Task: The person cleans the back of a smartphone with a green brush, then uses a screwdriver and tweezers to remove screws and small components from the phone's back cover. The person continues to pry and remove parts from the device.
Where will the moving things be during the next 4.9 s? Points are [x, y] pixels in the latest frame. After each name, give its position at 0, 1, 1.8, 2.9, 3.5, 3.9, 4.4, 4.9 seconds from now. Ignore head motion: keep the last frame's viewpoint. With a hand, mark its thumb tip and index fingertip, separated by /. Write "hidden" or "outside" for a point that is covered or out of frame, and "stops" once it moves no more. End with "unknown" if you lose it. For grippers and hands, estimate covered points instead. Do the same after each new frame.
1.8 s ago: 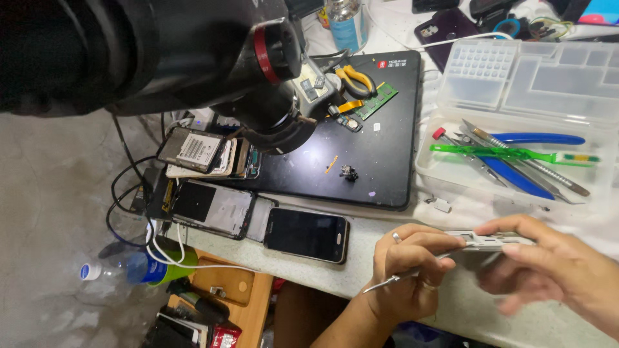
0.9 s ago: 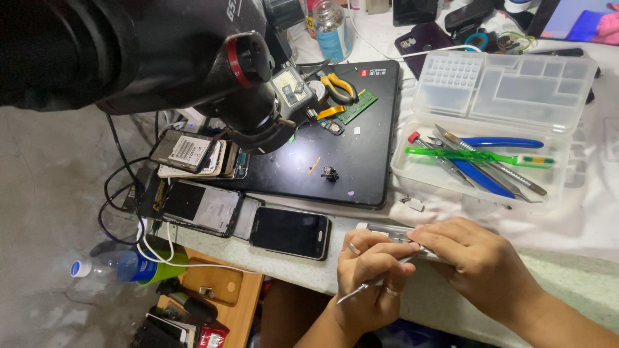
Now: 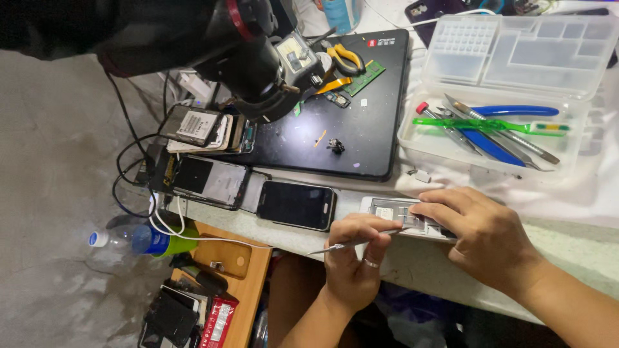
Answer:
thin metal pry tool: [358, 242] [355, 235] [376, 303] [375, 225] [368, 294] [311, 261] [328, 227] [331, 242]
left hand: [387, 236]/[373, 233] [381, 239]/[377, 236] [401, 266]/[388, 272] [380, 234]/[388, 232] [394, 260]/[378, 262] [340, 240]/[335, 232] [366, 221]/[364, 204] [351, 215]/[346, 201]
right hand: [455, 232]/[418, 207] [440, 232]/[418, 204] [437, 241]/[416, 208] [439, 233]/[416, 202] [435, 237]/[414, 204] [442, 234]/[411, 202] [431, 243]/[430, 181] [434, 210]/[434, 196]

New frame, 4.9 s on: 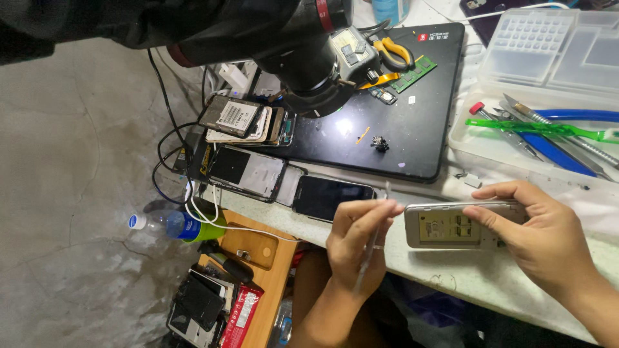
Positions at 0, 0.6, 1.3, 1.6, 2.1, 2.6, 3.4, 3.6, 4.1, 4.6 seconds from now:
white smartphone with open back: [464, 225] [462, 221] [459, 225] [459, 226] [458, 231] [460, 232] [458, 222] [462, 220] stops
thin metal pry tool: [371, 242] [377, 229] [401, 269] [408, 275] [422, 288] [420, 282] [396, 238] [391, 236] [364, 221] [371, 228]
left hand: [392, 216]/[390, 202] [410, 221]/[392, 216] [433, 239]/[430, 235] [426, 243]/[428, 241] [441, 252]/[429, 248] [439, 251]/[427, 249] [432, 224]/[424, 212] [427, 226]/[423, 214] [377, 220]/[370, 207] [386, 224]/[380, 217]
right hand: [476, 216]/[476, 202] [466, 217]/[470, 200] [463, 223]/[474, 211] [461, 222]/[478, 213] [462, 226]/[481, 218] [463, 226]/[486, 218] [474, 234]/[471, 197] [483, 236]/[484, 182] [483, 226]/[483, 198] [479, 222]/[480, 193]

